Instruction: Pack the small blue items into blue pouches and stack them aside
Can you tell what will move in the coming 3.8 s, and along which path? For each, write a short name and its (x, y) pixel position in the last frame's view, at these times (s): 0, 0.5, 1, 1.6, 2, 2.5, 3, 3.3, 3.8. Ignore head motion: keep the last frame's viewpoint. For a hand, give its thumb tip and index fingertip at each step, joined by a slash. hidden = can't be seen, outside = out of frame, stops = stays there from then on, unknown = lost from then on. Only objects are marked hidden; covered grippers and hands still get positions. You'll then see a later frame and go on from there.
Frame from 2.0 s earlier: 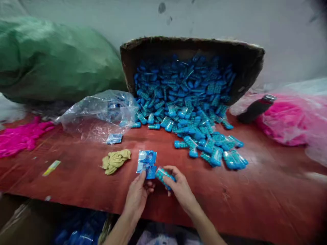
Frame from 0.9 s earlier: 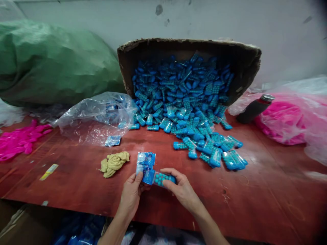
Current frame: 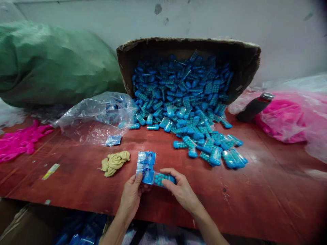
small blue container with green dots: (164, 180) (166, 174) (169, 163) (166, 166) (161, 179) (162, 179) (159, 178) (154, 184) (155, 183)
blue printed pouch: (148, 176) (146, 175) (155, 183) (149, 176) (148, 175) (148, 175) (152, 175) (151, 179) (153, 179)
left hand: (143, 173)/(145, 179) (143, 172)/(145, 177) (150, 178)/(153, 180) (145, 176)/(146, 183) (144, 175)/(147, 180) (143, 173)/(146, 180) (148, 173)/(152, 175) (148, 174)/(151, 175) (156, 184)/(160, 181)
right hand: (163, 180)/(160, 172) (167, 175)/(163, 168) (162, 178)/(157, 163) (166, 171)/(164, 162) (162, 186)/(158, 173) (163, 187)/(158, 174) (160, 185)/(155, 174) (159, 189)/(154, 178) (161, 193)/(157, 173)

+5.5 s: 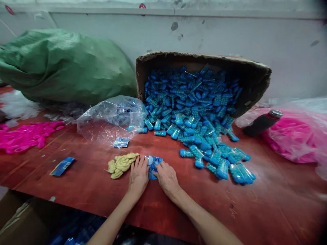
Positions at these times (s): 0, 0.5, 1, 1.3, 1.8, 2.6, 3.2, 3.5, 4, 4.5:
small blue container with green dots: (186, 154) (186, 154) (186, 154) (186, 154) (186, 154) (186, 154) (186, 154) (186, 154) (178, 157) (182, 161)
blue printed pouch: (157, 164) (157, 164) (157, 163) (157, 163) (157, 163) (153, 173) (157, 174) (160, 176) (158, 178) (161, 177)
crumpled yellow glove: (122, 165) (122, 165) (122, 165) (128, 156) stops
left hand: (148, 166)/(149, 160) (150, 164)/(149, 156) (138, 165)/(135, 154) (130, 160)/(125, 152) (142, 170)/(138, 162) (151, 173)/(151, 176) (158, 170)/(157, 175) (161, 172)/(160, 177) (156, 176)/(154, 182) (160, 177)/(159, 180)
right hand: (155, 173)/(156, 171) (158, 169)/(158, 164) (162, 161)/(162, 164) (159, 164)/(160, 161) (162, 161)/(162, 161) (153, 174)/(155, 171) (161, 172)/(161, 180) (165, 171)/(165, 182) (179, 160)/(177, 155) (161, 175)/(161, 164)

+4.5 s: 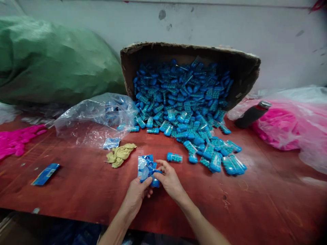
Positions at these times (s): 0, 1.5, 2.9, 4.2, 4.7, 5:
small blue container with green dots: (175, 158) (166, 176) (158, 184) (126, 179) (75, 172) (75, 172)
blue printed pouch: (154, 177) (150, 179) (154, 181) (124, 178) (75, 172) (75, 172)
left hand: (152, 176)/(152, 180) (147, 176)/(149, 183) (154, 180)/(156, 185) (123, 177)/(128, 177) (133, 182)/(135, 180) (142, 176)/(141, 176)
right hand: (154, 174)/(153, 163) (166, 176)/(170, 167) (160, 185)/(159, 176) (157, 190)/(154, 178) (151, 167)/(151, 167) (152, 167)/(153, 170)

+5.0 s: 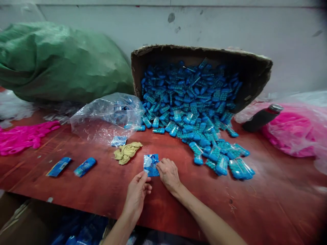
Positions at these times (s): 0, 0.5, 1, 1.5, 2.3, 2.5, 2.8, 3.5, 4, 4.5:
blue printed pouch: hidden hidden hidden (153, 165) (159, 170) (161, 170) (164, 175) (158, 179) (162, 183) hidden
crumpled yellow glove: (127, 152) (127, 152) (133, 150) stops
left hand: (148, 173)/(147, 174) (125, 158)/(122, 151) (134, 156)/(133, 148) (143, 169)/(136, 161) (160, 169)/(158, 171) (164, 170)/(162, 173) (161, 173)/(159, 178) (156, 176)/(154, 178) (160, 179)/(159, 178) unknown
right hand: (158, 166)/(158, 169) (139, 163)/(140, 147) (139, 155)/(137, 149) (156, 165)/(153, 164) (161, 168)/(159, 175) (164, 167)/(163, 177) (188, 152)/(191, 148) (181, 165)/(181, 156) (164, 177)/(164, 165) (234, 141)/(231, 137)

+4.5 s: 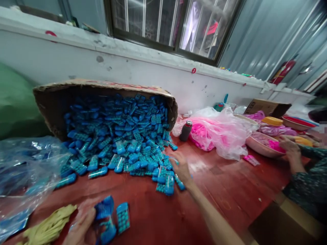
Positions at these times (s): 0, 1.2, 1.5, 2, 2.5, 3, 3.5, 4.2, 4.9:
small blue container with green dots: (123, 218) (123, 218) (117, 224) (116, 228) outside outside outside outside outside
blue printed pouch: hidden (101, 228) outside outside outside outside outside outside outside
right hand: (169, 161)/(167, 157) (140, 219)/(134, 216) (122, 227)/(123, 213) (122, 238)/(118, 213) outside outside/(112, 237) outside/(108, 243) outside outside

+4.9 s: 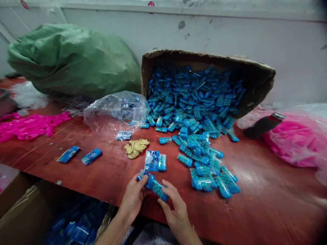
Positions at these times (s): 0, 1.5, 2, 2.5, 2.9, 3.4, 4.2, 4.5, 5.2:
small blue container with green dots: (158, 189) (165, 184) (165, 183) (163, 186) (163, 185) (161, 182) (163, 189) (161, 185) (99, 167)
blue printed pouch: (146, 179) (151, 176) (150, 175) (153, 179) (153, 177) (155, 175) (162, 188) (160, 184) (99, 167)
left hand: (149, 176)/(147, 176) (148, 174)/(149, 175) (146, 174)/(148, 174) (149, 173)/(148, 174) (155, 173)/(155, 175) (157, 174)/(158, 177) (164, 190)/(167, 186) (161, 184)/(166, 183) (128, 176)/(126, 170)
right hand: (163, 200)/(162, 188) (168, 196)/(170, 184) (169, 195)/(170, 182) (167, 197)/(169, 183) (165, 195)/(167, 183) (168, 194)/(165, 182) (163, 205)/(168, 173) (164, 197)/(167, 173) (168, 168)/(165, 161)

